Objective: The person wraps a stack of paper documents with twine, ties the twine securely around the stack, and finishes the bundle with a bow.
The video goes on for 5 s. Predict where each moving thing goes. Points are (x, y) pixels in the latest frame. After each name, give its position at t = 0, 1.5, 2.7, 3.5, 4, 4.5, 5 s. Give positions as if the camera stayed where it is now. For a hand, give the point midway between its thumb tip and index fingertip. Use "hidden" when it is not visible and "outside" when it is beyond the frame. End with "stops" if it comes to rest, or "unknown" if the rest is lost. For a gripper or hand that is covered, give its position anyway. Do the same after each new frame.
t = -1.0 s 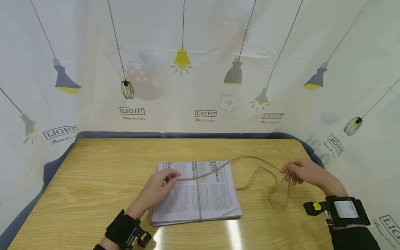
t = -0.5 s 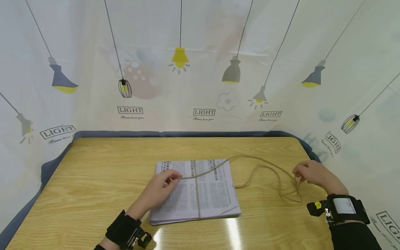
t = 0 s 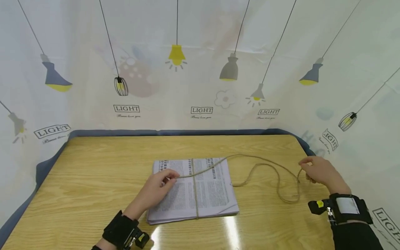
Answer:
left hand: (179, 175) (240, 186) (190, 148) (161, 136) (175, 152) (185, 165) (185, 167)

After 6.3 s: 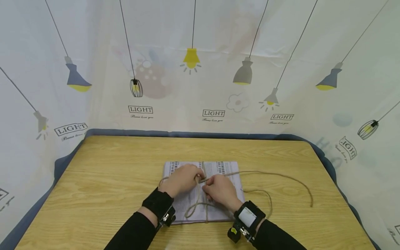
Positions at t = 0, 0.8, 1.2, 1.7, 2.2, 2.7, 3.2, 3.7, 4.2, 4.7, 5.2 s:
left hand: (203, 175) (204, 175) (206, 174) (203, 171) (201, 170) (201, 169) (200, 168) (200, 166) (195, 164) (192, 156) (193, 168)
right hand: (206, 185) (210, 180) (211, 182) (226, 184) (214, 183) (215, 183) (225, 183) (237, 182) (244, 184) (248, 185) (242, 185)

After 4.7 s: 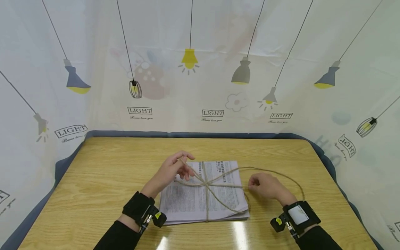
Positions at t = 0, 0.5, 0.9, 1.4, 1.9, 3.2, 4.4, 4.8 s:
left hand: (192, 156) (192, 168) (190, 170) (200, 206) (210, 205) (210, 219) (230, 190) (227, 192)
right hand: (248, 184) (241, 184) (242, 183) (236, 183) (239, 180) (239, 181) (226, 199) (225, 197)

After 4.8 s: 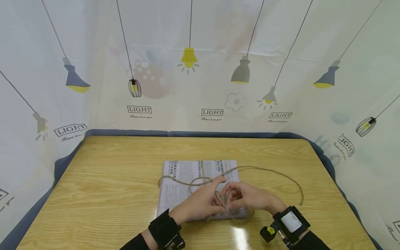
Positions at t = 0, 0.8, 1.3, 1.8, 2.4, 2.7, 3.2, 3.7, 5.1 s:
brown twine: (204, 183) (204, 181) (204, 179) (205, 178) (202, 174) (202, 175) (203, 176) (203, 180) (209, 178)
left hand: (227, 192) (221, 185) (212, 198) (216, 170) (183, 166) (176, 190) (189, 192) (202, 216) (185, 185)
right hand: (224, 197) (228, 167) (228, 165) (229, 165) (231, 163) (231, 162) (221, 167) (220, 169) (229, 191)

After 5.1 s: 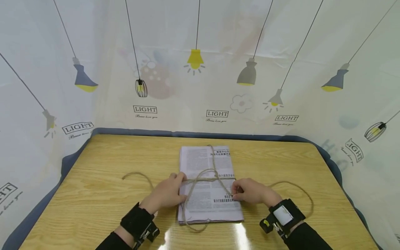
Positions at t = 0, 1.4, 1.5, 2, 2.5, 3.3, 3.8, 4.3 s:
left hand: (189, 186) (145, 175) (141, 176) (129, 181) (158, 178) (178, 181) (171, 181) (172, 184)
right hand: (233, 193) (242, 179) (242, 179) (238, 179) (231, 178) (232, 173) (233, 179) (233, 176)

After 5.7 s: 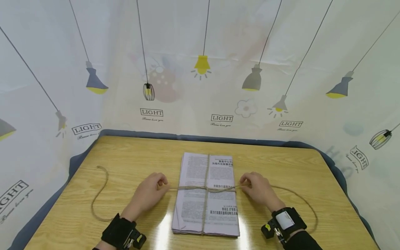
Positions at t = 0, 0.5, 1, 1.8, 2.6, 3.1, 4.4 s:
left hand: (170, 184) (176, 190) (166, 176) (163, 163) (196, 157) (187, 163) (221, 161)
right hand: (240, 182) (248, 185) (243, 187) (242, 182) (194, 159) (203, 156) (226, 157)

